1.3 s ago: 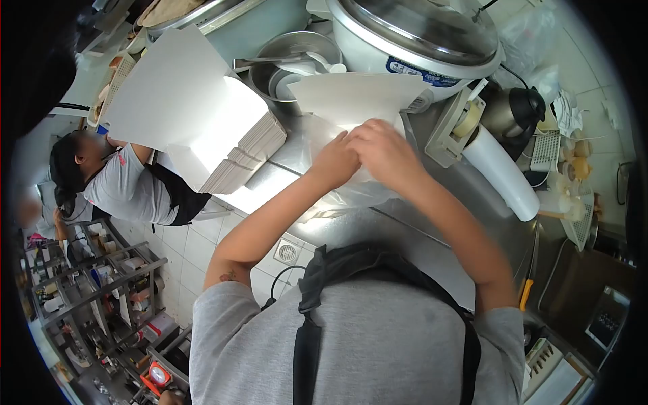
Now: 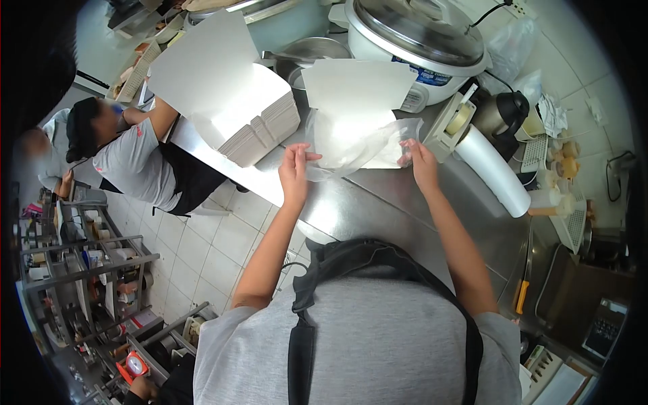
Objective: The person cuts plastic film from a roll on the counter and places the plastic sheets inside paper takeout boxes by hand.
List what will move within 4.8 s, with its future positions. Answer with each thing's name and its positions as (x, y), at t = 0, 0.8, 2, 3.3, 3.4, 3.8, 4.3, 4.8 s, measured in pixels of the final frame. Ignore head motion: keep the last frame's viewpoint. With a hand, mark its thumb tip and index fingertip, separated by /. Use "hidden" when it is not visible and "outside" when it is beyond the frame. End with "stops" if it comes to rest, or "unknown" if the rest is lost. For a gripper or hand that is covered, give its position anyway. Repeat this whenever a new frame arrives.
white paper takeout box: (356, 119) (356, 119) (352, 129) outside (504, 404) (507, 381) stops
clear plastic sheet: (362, 148) (352, 147) (356, 155) (497, 398) (497, 397) (493, 383) hidden hidden
left hand: (301, 149)/(307, 147) (294, 135)/(298, 142) (344, 180)/(347, 151) (427, 342)/(435, 342) (429, 345)/(437, 343) (445, 351)/(451, 347) (420, 268)/(427, 259) (266, 116)/(256, 118)
right hand: (413, 141)/(401, 145) (411, 141)/(406, 145) (366, 200)/(357, 169) (487, 395)/(492, 391) (483, 395)/(487, 392) (481, 384)/(482, 378) (537, 373)/(545, 365) (450, 225)/(446, 213)

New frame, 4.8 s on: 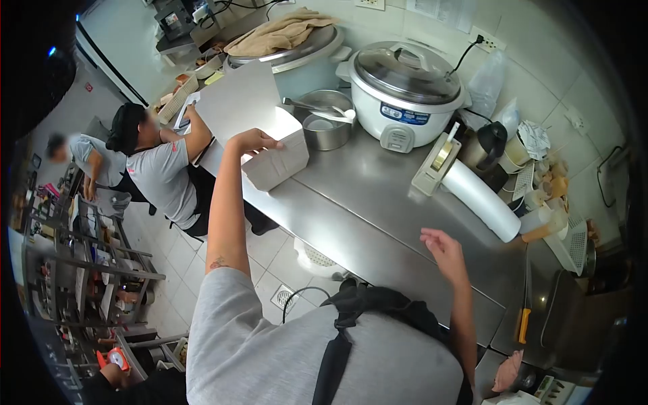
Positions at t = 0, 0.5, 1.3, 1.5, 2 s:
left hand: (282, 146)/(274, 148) (275, 143)/(269, 146) (268, 144)/(269, 144) (262, 134)/(264, 132) (259, 147)/(260, 144)
right hand: (431, 237)/(426, 228) (435, 173)/(433, 179) (437, 173)/(433, 170) (435, 180)/(429, 179) (418, 192)/(411, 188)

